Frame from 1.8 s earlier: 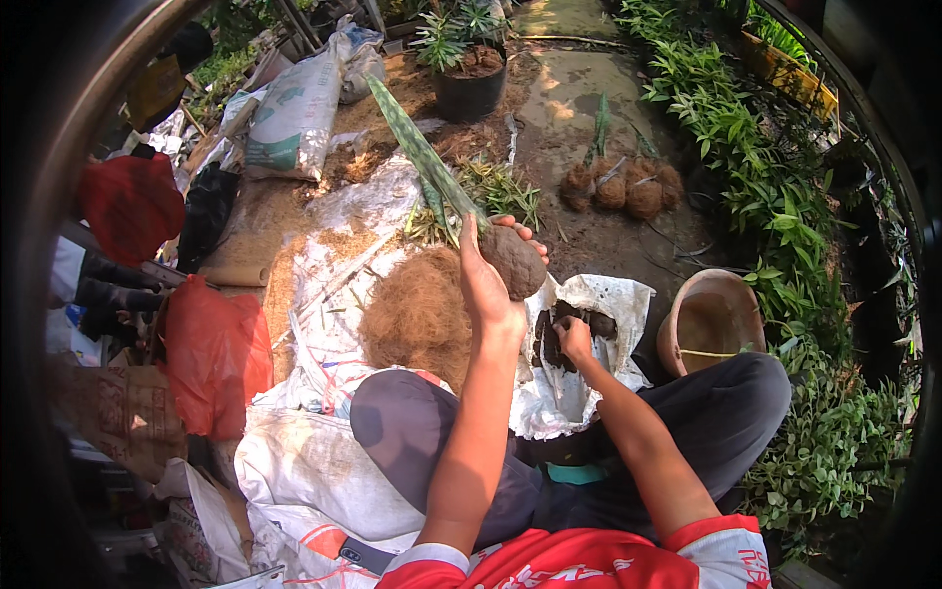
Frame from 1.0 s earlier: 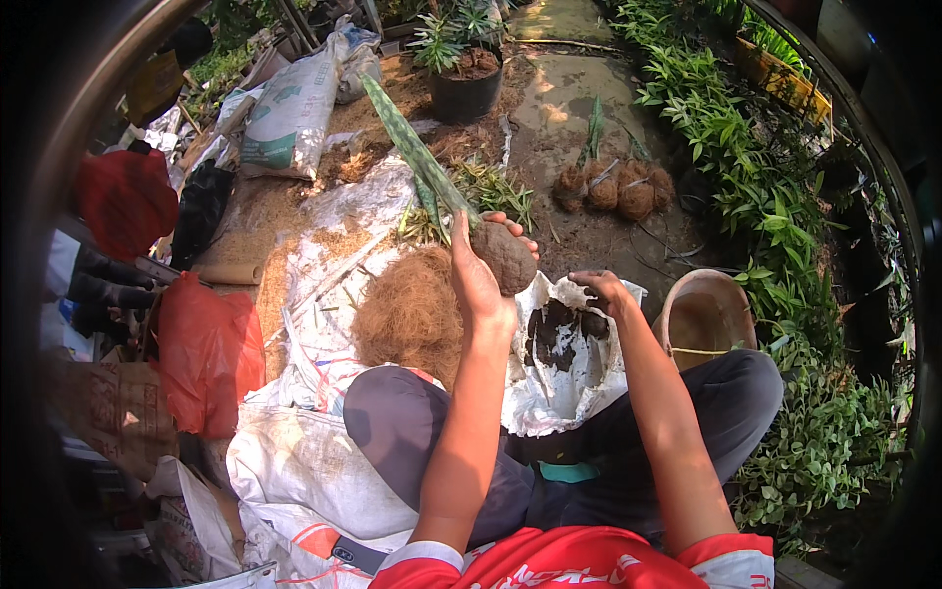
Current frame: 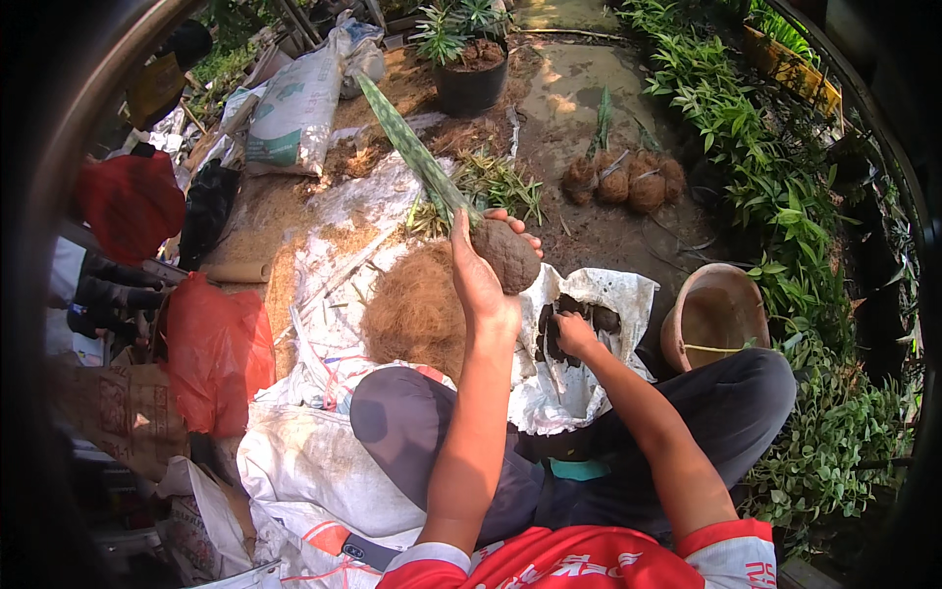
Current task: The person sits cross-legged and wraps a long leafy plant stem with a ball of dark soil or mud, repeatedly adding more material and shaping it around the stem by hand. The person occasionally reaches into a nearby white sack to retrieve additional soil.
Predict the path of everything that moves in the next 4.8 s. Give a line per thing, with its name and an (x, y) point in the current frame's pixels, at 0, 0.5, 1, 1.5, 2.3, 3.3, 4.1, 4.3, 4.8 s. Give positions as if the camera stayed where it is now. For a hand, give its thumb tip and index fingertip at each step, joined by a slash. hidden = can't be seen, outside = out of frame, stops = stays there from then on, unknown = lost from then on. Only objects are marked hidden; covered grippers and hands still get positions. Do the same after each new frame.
long-leaf plant with soil ball: (505, 253) (504, 253) (514, 254) (513, 256) (512, 254) (531, 259) (576, 287) (586, 282) (585, 278)
left hand: (456, 213)/(500, 215) (459, 213)/(501, 215) (471, 214)/(512, 219) (471, 215)/(511, 219) (471, 215)/(510, 218) (458, 221)/(539, 223) (537, 243)/(586, 254) (550, 251)/(586, 259) (589, 262)/(587, 264)
right hand: (560, 337)/(556, 321) (560, 332)/(567, 325) (565, 336)/(570, 323) (567, 349)/(576, 333) (574, 327)/(578, 333) (564, 333)/(567, 325) (631, 263)/(621, 254) (608, 269)/(601, 263) (604, 276)/(601, 261)

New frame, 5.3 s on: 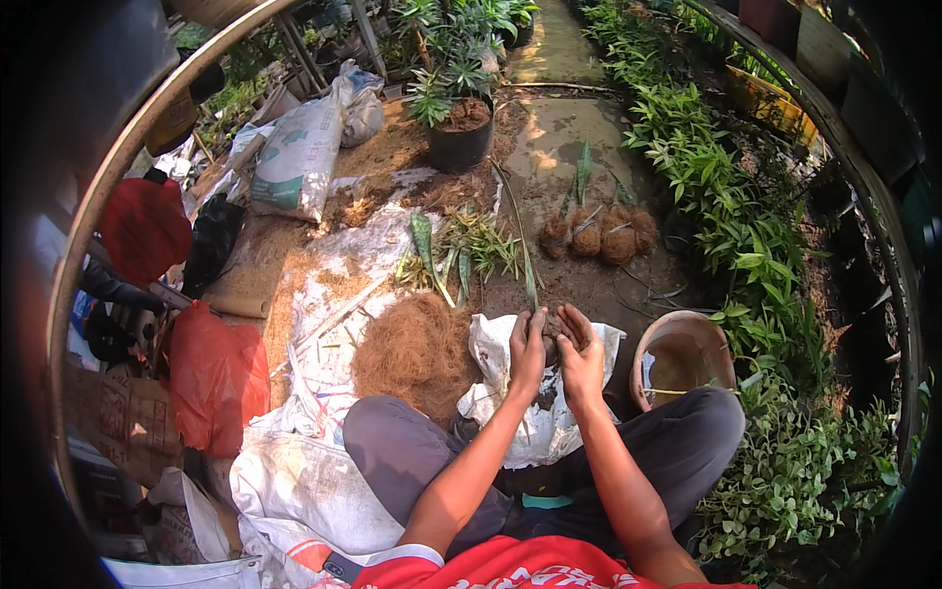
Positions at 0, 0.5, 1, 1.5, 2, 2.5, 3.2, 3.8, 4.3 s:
long-leaf plant with soil ball: (549, 334) (539, 323) (543, 325) (564, 332) (557, 332) (555, 336) (527, 338) (532, 342) (535, 340)
left hand: (537, 313)/(544, 313) (527, 310)/(539, 307) (534, 311)/(542, 305) (554, 323)/(565, 319) (561, 328)/(565, 315) (566, 330)/(565, 315) (499, 303)/(538, 300) (530, 308)/(534, 299) (507, 303)/(544, 302)
right hand: (560, 337)/(565, 308) (550, 343)/(550, 320) (552, 347)/(557, 314) (581, 321)/(561, 308) (576, 321)/(564, 302) (579, 318)/(565, 300) (598, 314)/(607, 300) (553, 337)/(555, 325) (570, 319)/(564, 305)

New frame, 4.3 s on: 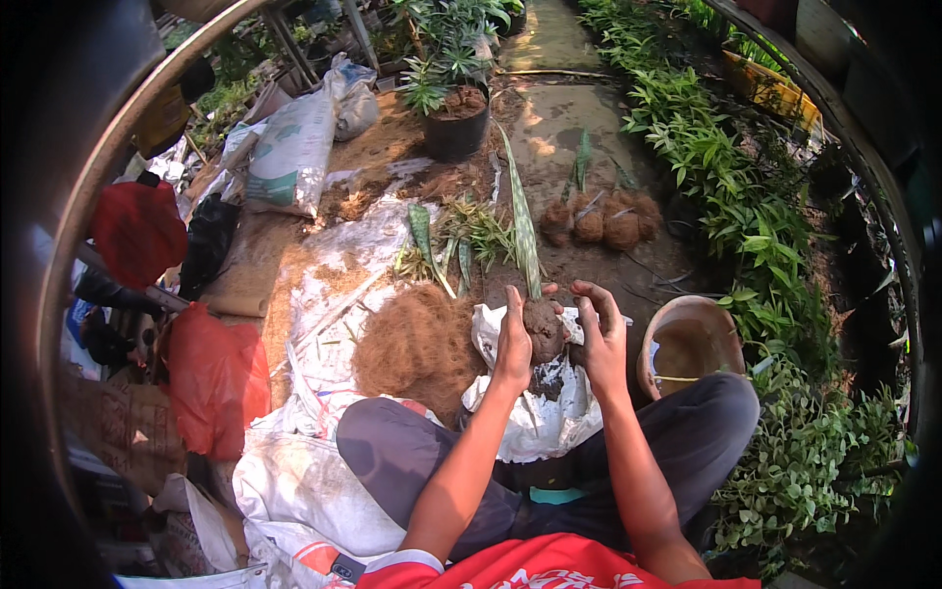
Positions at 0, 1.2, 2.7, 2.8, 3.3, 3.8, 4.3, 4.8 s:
long-leaf plant with soil ball: (542, 328) (566, 336) (558, 337) (556, 336) (557, 320) (556, 321) (553, 331) (550, 332)
left hand: (512, 291)/(550, 289) (570, 336)/(577, 311) (517, 301)/(563, 309) (517, 296)/(564, 309) (574, 317)/(562, 297) (570, 323)/(563, 304) (554, 306)/(561, 305) (552, 304)/(557, 307)
right hand: (579, 306)/(571, 292) (580, 314)/(561, 308) (606, 300)/(583, 299) (606, 300)/(587, 299) (579, 307)/(575, 304) (578, 308)/(573, 312) stops

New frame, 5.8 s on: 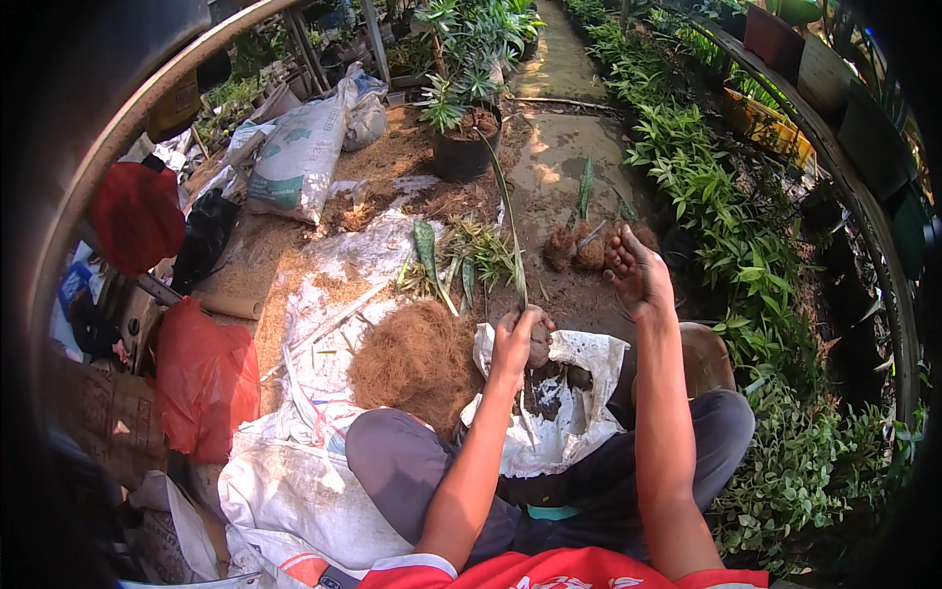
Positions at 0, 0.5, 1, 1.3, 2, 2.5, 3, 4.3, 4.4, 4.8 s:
long-leaf plant with soil ball: (536, 339) (550, 339) (572, 345) (571, 347) (568, 343) (571, 344) (558, 344) (578, 350) stops
left hand: (535, 311)/(543, 316) (548, 308)/(555, 311) (578, 335)/(570, 297) (577, 344)/(570, 304) (571, 328)/(576, 332) (572, 327)/(579, 330) (528, 305)/(564, 298) (591, 348)/(585, 315) (594, 350)/(593, 320) (584, 347)/(591, 329)
right hand: (625, 234)/(621, 237) (575, 290)/(564, 286) (579, 321)/(558, 321) (575, 332)/(558, 331) (602, 327)/(597, 300) (617, 320)/(596, 296) (584, 320)/(565, 306) (595, 319)/(568, 320) (597, 320)/(571, 320) (598, 324)/(575, 326)

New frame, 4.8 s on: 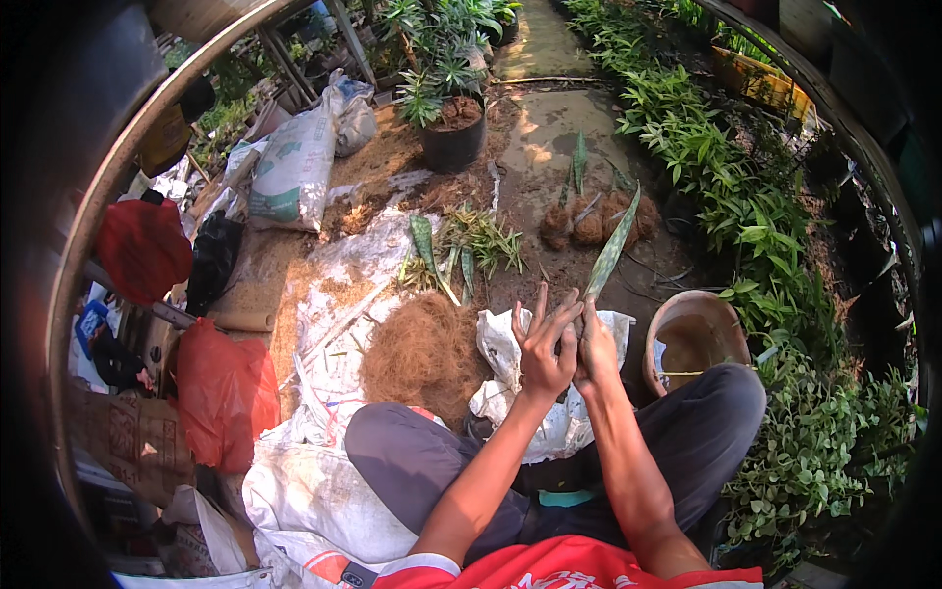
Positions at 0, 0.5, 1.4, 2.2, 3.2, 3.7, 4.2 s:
long-leaf plant with soil ball: (578, 333) (553, 336) (563, 335) (558, 334) (489, 315) stops
left hand: (573, 326)/(581, 307) (526, 291)/(556, 284) (560, 307)/(571, 301) (535, 299)/(554, 305) (438, 285)/(491, 287) stops
right hand: (590, 301)/(566, 305) (565, 306)/(550, 306) (600, 299)/(577, 291) (584, 297)/(561, 295) (546, 381)/(555, 377) (538, 381)/(537, 359) (549, 404)/(543, 389)

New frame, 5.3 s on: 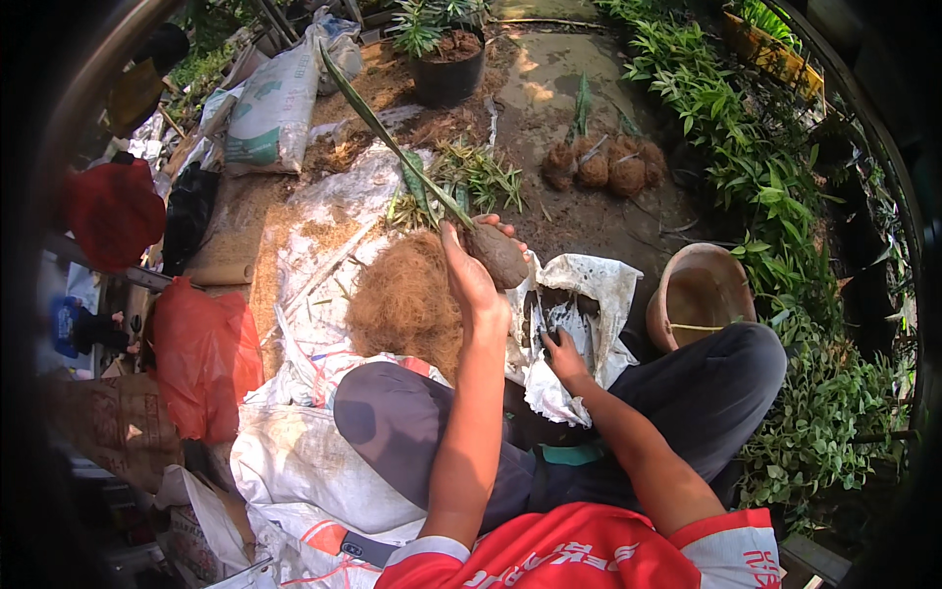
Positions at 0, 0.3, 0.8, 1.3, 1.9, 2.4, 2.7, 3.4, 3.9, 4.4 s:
long-leaf plant with soil ball: (495, 253) (495, 249) (489, 248) (491, 248) (485, 247) (412, 256) (404, 259) (377, 268) (401, 259) (413, 257)
white sack of dark soil: (571, 337) (571, 337) (571, 337) (571, 337) (571, 337) (553, 332) stops
left hand: (442, 222)/(491, 216) (441, 219)/(491, 215) (435, 220)/(483, 214) (437, 221)/(486, 215) (431, 219)/(481, 214) (342, 241)/(393, 218) (337, 243)/(383, 217) (312, 259)/(356, 230) (335, 244)/(380, 219) (349, 240)/(393, 215)
right hand: (546, 355)/(546, 332) (548, 354)/(548, 341) (526, 337)/(535, 329) (525, 339)/(535, 330) (537, 327)/(540, 325) (543, 281)/(542, 280) (555, 280)/(554, 284) (474, 310)/(475, 270) (554, 350)/(553, 324) (545, 355)/(542, 338)

